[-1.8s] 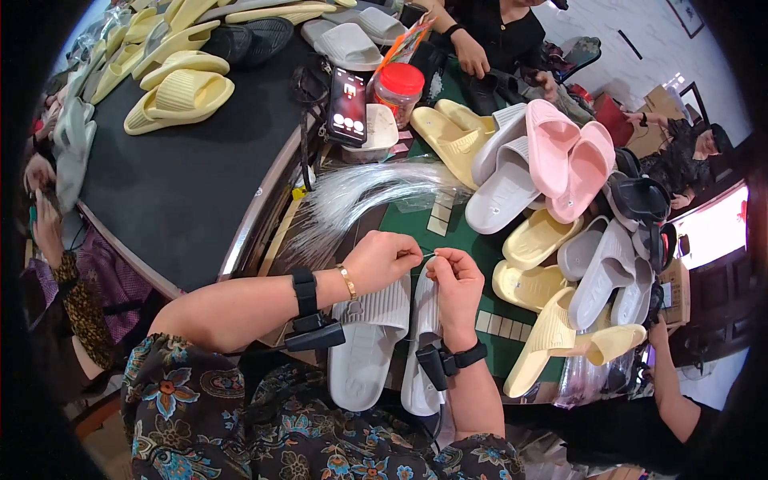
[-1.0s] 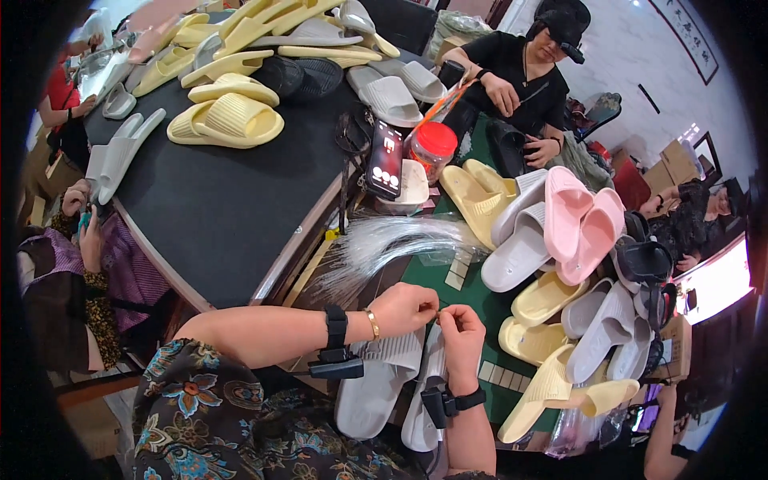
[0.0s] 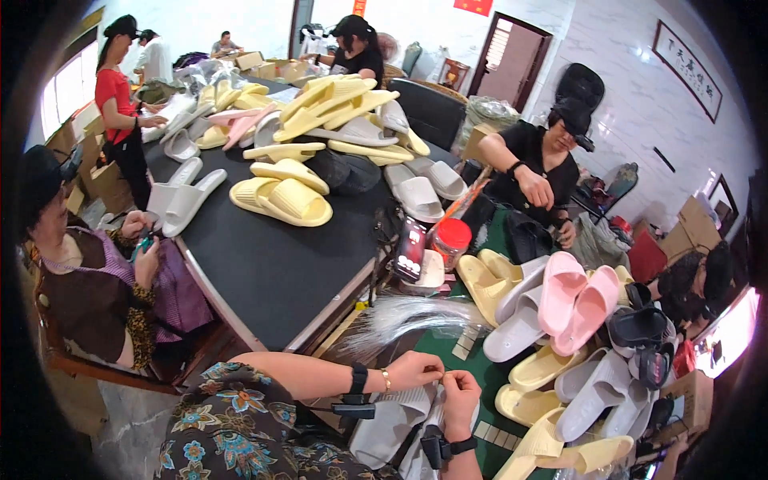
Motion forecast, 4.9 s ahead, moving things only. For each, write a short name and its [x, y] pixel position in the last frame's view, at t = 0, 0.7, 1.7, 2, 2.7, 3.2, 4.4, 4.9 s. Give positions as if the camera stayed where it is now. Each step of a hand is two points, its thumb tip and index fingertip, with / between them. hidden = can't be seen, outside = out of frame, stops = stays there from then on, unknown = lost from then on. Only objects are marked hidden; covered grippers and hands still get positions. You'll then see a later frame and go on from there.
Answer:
gray slide slipper: [390, 426] [395, 430] [546, 331] [619, 302] [617, 310] stops
gray slide slipper: [424, 442] [432, 446] [623, 350] [658, 358] [661, 353] stops
yellow slide slipper: [290, 200] [290, 200] [290, 200] [304, 203] [351, 297] [409, 425] stops
yellow slide slipper: [263, 199] [263, 199] [263, 199] [273, 198] [337, 251] [433, 382] stops
left hand: [440, 376]/[440, 372] [436, 375]/[441, 370] [276, 191]/[266, 165] [314, 208]/[290, 175] [327, 306]/[325, 240] [392, 412]/[424, 378] [385, 405]/[363, 386] [384, 446]/[389, 405]
right hand: [447, 376]/[446, 377] [446, 381]/[447, 380] [654, 333]/[664, 299] [674, 348]/[689, 330] [593, 373]/[602, 357] [458, 401]/[474, 389] [463, 395]/[465, 390] [455, 386]/[456, 383]

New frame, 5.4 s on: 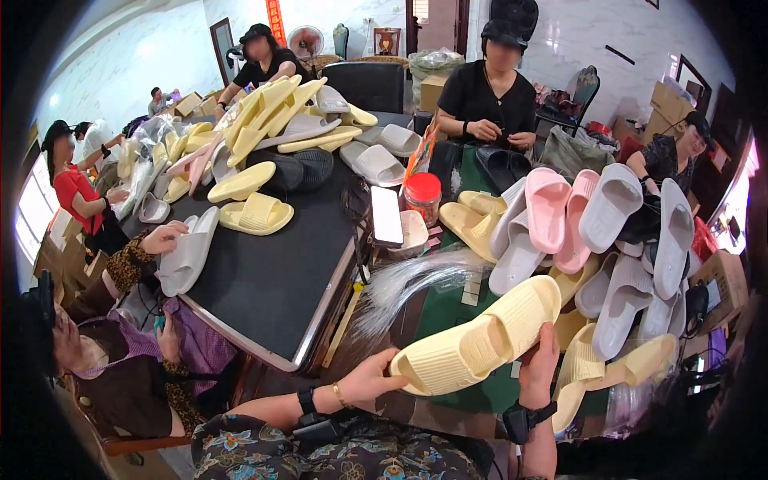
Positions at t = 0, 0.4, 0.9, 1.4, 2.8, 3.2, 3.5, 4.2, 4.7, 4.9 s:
yellow slide slipper: [450, 358] [416, 355] [441, 376] [440, 365] stops
yellow slide slipper: [516, 318] [525, 355] [494, 373] [488, 368] stops
clear plastic tie: hidden hidden hidden hidden hidden [403, 253] [399, 247] [381, 247] [360, 270] [375, 274]
left hand: [408, 383]/[411, 362] [387, 318]/[392, 304] [435, 368]/[419, 325] [436, 355]/[454, 331] [425, 282]/[415, 282] [397, 250]/[394, 252] [394, 242]/[389, 246] [361, 223]/[363, 227] [349, 256]/[350, 261] [364, 265]/[364, 271]
right hand: [549, 324]/[539, 316] [567, 333]/[561, 324] [508, 370]/[521, 348] [513, 373]/[520, 356] [502, 376]/[513, 356] [500, 375]/[512, 357] [502, 375]/[513, 357] [502, 375]/[512, 357] [488, 330]/[491, 310] [441, 299]/[444, 266]

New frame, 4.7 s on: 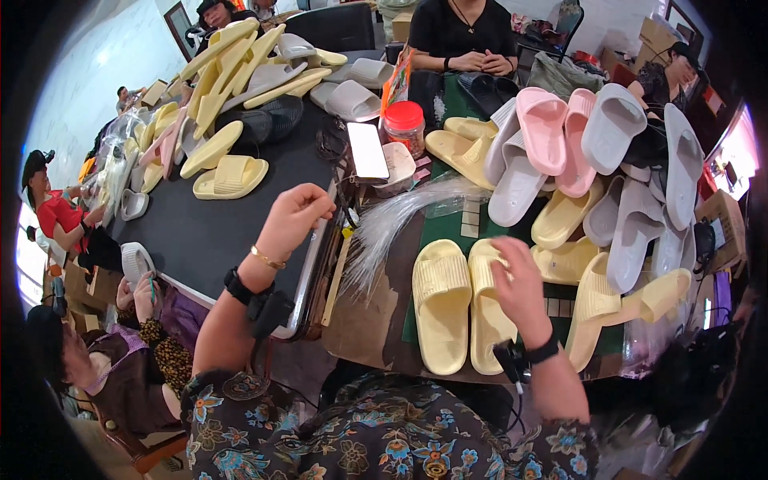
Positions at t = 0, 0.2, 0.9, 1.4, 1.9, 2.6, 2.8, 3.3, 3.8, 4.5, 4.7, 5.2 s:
yellow slide slipper: [442, 305] [442, 305] [442, 305] [442, 305] [442, 305] [442, 305] [442, 305] [442, 305] [442, 305] [430, 314] [424, 318] [425, 321]
yellow slide slipper: [490, 306] [490, 306] [490, 306] [490, 306] [490, 306] [490, 306] [490, 306] [490, 306] [490, 306] [492, 321] [489, 326] [482, 331]
clear plastic tie: [344, 214] [362, 215] [307, 238] [473, 311] [453, 376] [465, 378] [470, 374] [484, 314] [477, 290] [469, 275] [467, 271] [462, 260]
left hand: [329, 200]/[331, 206] [348, 207]/[349, 214] [245, 200]/[259, 194] [458, 300]/[470, 299] [434, 360]/[427, 373] [435, 386]/[425, 397] [446, 386]/[438, 395] [470, 308]/[470, 319] [446, 291]/[439, 305] [435, 270]/[423, 258] [437, 271]/[428, 258] [449, 259]/[447, 254]
right hand: [494, 265]/[495, 243] [439, 234]/[438, 198] [454, 212]/[450, 196] [474, 323]/[462, 312] [478, 372]/[481, 371] [491, 357]/[498, 359] [491, 344]/[498, 346] [512, 323]/[504, 304] [510, 305]/[508, 296] [492, 272]/[502, 269] [499, 280]/[506, 269] [475, 271]/[475, 261]

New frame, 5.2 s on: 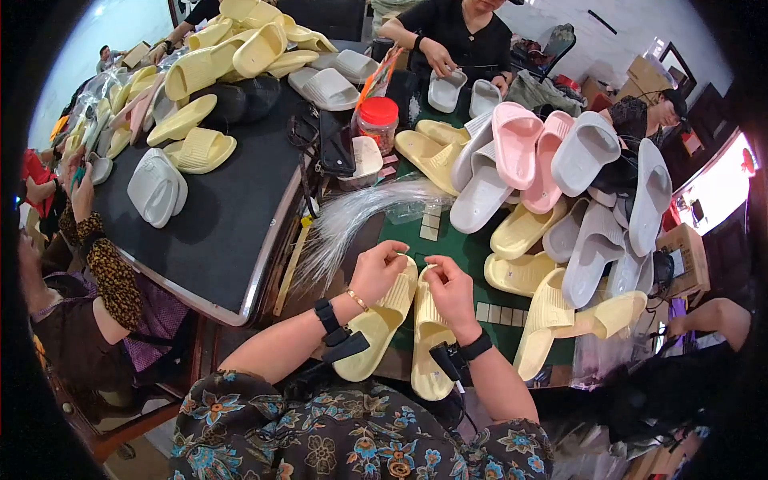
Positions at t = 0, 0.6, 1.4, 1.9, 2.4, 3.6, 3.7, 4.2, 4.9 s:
left hand: [404, 258]/[402, 253] [411, 267]/[411, 264] [414, 271]/[412, 267] [406, 273]/[404, 270] [407, 264]/[407, 260] [405, 268]/[404, 266] stops
right hand: [429, 272]/[430, 262] [424, 273]/[425, 271] [425, 273]/[425, 269] [413, 277]/[414, 274] [423, 274]/[422, 270] stops

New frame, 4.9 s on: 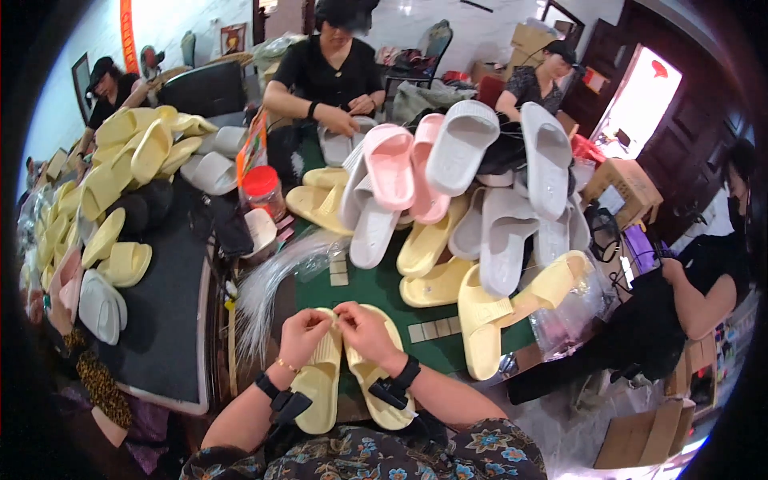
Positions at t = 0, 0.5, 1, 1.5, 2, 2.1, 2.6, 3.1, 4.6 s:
yellow slide slipper: [317, 372] [319, 375] [316, 376] [330, 392] [321, 377] [321, 377] [325, 366] [374, 291] [526, 150]
yellow slide slipper: [378, 370] [379, 372] [378, 373] [386, 374] [384, 366] [382, 364] [377, 345] [433, 242] [568, 146]
gray slide slipper: [100, 307] [100, 307] [100, 307] [100, 307] [100, 307] [100, 307] [116, 292] [102, 328] [339, 408]
gray slide slipper: [116, 308] [116, 308] [116, 308] [116, 308] [116, 308] [116, 308] [134, 299] [118, 330] [431, 336]
left hand: [329, 323]/[327, 320] [335, 328]/[332, 325] [331, 326]/[328, 323] [347, 324]/[342, 322] [296, 311]/[281, 294] [209, 297]/[185, 277] [130, 304]/[113, 309] [106, 364]/[100, 355] [275, 401]/[302, 381]
right hand: [341, 321]/[339, 311] [341, 323]/[339, 311] [339, 326]/[339, 321] [343, 327]/[349, 322] [374, 316]/[375, 309] [382, 328]/[384, 323] [357, 357]/[376, 355] [430, 268]/[444, 269] [467, 302]/[464, 286]

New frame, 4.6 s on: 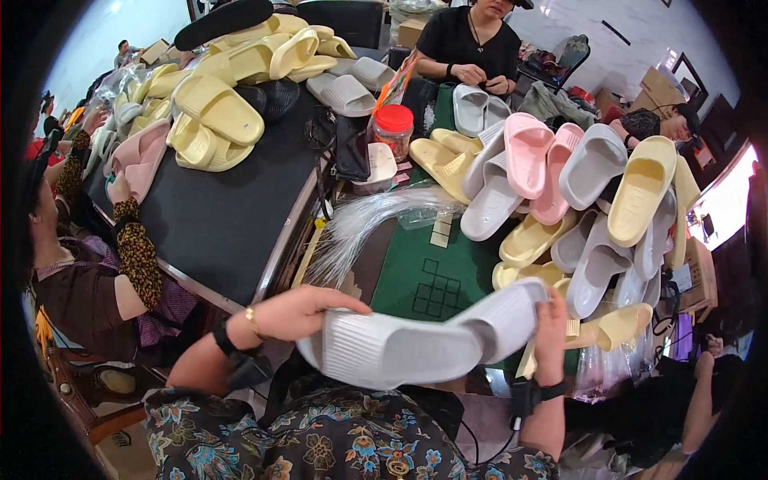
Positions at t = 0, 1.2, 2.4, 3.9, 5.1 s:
gray slide slipper: [390, 349] [384, 309] stops
gray slide slipper: [494, 322] [419, 318] stops
left hand: [332, 319]/[369, 310] [366, 438]/[368, 460] [232, 420]/[190, 376] [208, 338]/[215, 338] [382, 218]/[378, 203]
right hand: [539, 303]/[542, 287] [475, 324]/[478, 312] [468, 301]/[470, 289] [421, 246]/[420, 233] [406, 191]/[406, 190]

